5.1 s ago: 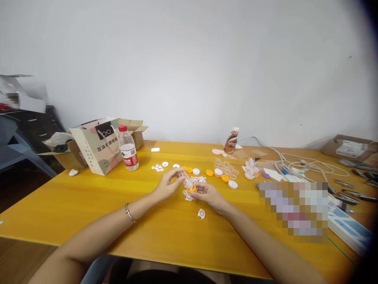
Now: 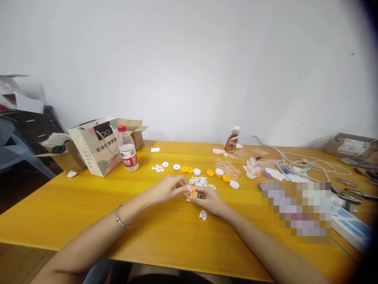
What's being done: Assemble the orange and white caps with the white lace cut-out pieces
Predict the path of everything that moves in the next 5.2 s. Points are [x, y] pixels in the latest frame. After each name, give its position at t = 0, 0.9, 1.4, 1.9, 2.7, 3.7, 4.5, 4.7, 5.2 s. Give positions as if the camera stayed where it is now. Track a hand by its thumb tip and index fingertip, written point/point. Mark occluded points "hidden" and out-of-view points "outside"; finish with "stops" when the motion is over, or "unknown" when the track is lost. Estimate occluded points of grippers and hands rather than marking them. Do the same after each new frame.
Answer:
orange cap with white lace ornament: [191, 193] [201, 193] [252, 172] [249, 173] stops
clear plastic dome cover: [189, 191] [197, 192] [253, 165] [251, 167] [249, 171] stops
white round cap: [165, 164] [165, 164] [165, 164] [165, 164] [165, 164] [181, 202] [180, 207] stops
left hand: [188, 191]/[192, 185] [196, 195]/[198, 185] [191, 190]/[194, 184] [180, 178]/[182, 179] [181, 206]/[181, 205] [181, 208]/[183, 198] [169, 181]/[168, 183] [170, 182]/[169, 183] [180, 207]/[181, 206]
right hand: [190, 197]/[186, 194] [194, 196]/[191, 192] [247, 170]/[253, 169] [245, 173]/[252, 169] [227, 167]/[234, 175] [218, 170]/[225, 177] [200, 185]/[203, 190] [187, 207]/[185, 194] [184, 211]/[182, 203]

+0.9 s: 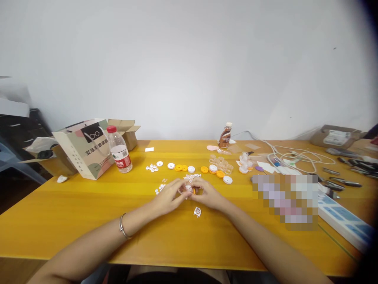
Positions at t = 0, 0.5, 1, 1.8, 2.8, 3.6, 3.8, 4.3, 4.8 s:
orange cap with white lace ornament: [192, 190] [244, 166] [241, 168] [238, 169] stops
clear plastic dome cover: [188, 189] [245, 160] [243, 161] [239, 166] stops
white round cap: [159, 163] [159, 163] [159, 163] [159, 163] [175, 200] [175, 205] stops
left hand: [189, 193]/[192, 182] [185, 187]/[188, 182] [174, 177]/[177, 177] [176, 204]/[177, 204] [176, 206]/[178, 197] [164, 180]/[164, 182] [165, 181]/[164, 182] [174, 205]/[176, 204] [179, 206]/[176, 205]
right hand: [189, 193]/[186, 189] [240, 165]/[246, 163] [239, 168]/[245, 164] [220, 163]/[227, 170] [212, 167]/[219, 173] [194, 183]/[197, 187] [182, 205]/[180, 192] [179, 209]/[177, 201] [179, 210]/[177, 202]

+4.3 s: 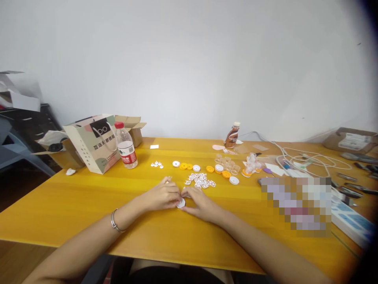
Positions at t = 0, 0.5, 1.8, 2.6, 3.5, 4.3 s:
white round cap: [181, 203] [182, 203] [185, 193] [188, 187] stops
left hand: [179, 203]/[181, 202] [183, 204]/[181, 203] [183, 195]/[182, 193] [161, 187]/[162, 186] [164, 186]/[164, 187] [169, 187]/[172, 188]
right hand: [184, 207]/[182, 199] [183, 208]/[181, 200] [183, 199]/[183, 191] [187, 192]/[189, 184] stops

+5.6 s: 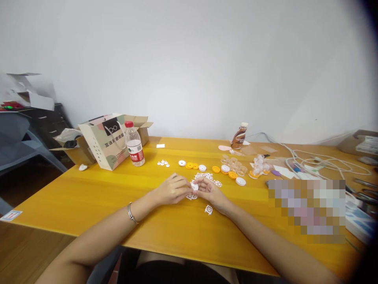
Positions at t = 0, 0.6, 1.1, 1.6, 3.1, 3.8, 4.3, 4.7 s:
orange round cap: [217, 169] [217, 169] [217, 169] [217, 169] [198, 169] [195, 182] stops
left hand: [188, 194]/[194, 193] [173, 181]/[175, 180] [190, 186]/[190, 186] [193, 190]/[190, 190] [195, 167]/[196, 168] [197, 186]/[197, 178] [198, 186]/[196, 182] [198, 190]/[199, 178]

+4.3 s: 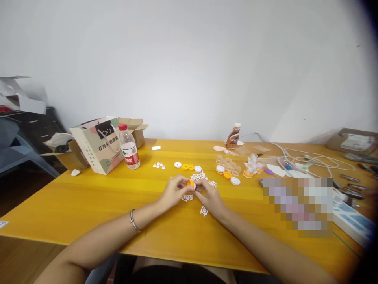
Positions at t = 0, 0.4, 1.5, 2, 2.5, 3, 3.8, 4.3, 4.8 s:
white round cap: [194, 186] [196, 185] [191, 185] [191, 217] stops
orange round cap: [190, 185] [192, 185] [187, 185] [191, 211] stops
white lace cut-out piece: hidden hidden hidden [214, 184] [207, 179] [199, 179] [192, 184] [191, 183] [201, 175]
white lace cut-out piece: hidden hidden [184, 199] [186, 193] [188, 187] [189, 182] [189, 183] [190, 183] [200, 176]
left hand: [193, 187]/[191, 183] [193, 191]/[194, 179] [189, 192]/[191, 182] [190, 207]/[197, 202] [187, 196]/[193, 196] [187, 182]/[190, 181] [190, 185]/[191, 180] [192, 186]/[192, 183] [195, 198]/[197, 190]
right hand: [194, 190]/[193, 187] [194, 190]/[195, 182] [195, 188]/[192, 180] [213, 178]/[214, 179] [209, 179]/[208, 179] [200, 181]/[202, 179] [195, 184]/[192, 183] [195, 185]/[192, 182] [202, 176]/[202, 173]

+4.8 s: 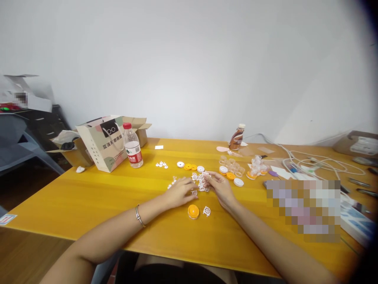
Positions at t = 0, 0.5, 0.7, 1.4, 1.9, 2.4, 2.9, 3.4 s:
white lace cut-out piece: [204, 175] [200, 179] [197, 182] [195, 182] [197, 184] [196, 184] [193, 181] [193, 200]
white lace cut-out piece: [203, 176] [199, 180] [195, 182] [195, 182] [196, 184] [196, 184] [192, 181] [192, 200]
white lace cut-out piece: [194, 192] [193, 185] [194, 182] [194, 183] [195, 185] [195, 185] [193, 182] [193, 201]
left hand: [198, 198]/[200, 191] [194, 189]/[198, 183] [194, 186]/[195, 181] [195, 186]/[193, 184] [198, 190]/[197, 183] [195, 188]/[195, 185] [193, 183]/[197, 177] [194, 202]/[197, 201]
right hand: [205, 176]/[205, 173] [203, 179]/[202, 177] [199, 184]/[196, 177] [198, 187]/[194, 179] [198, 185]/[198, 181] [197, 186]/[200, 183] [197, 192]/[199, 182] [195, 209]/[197, 202]

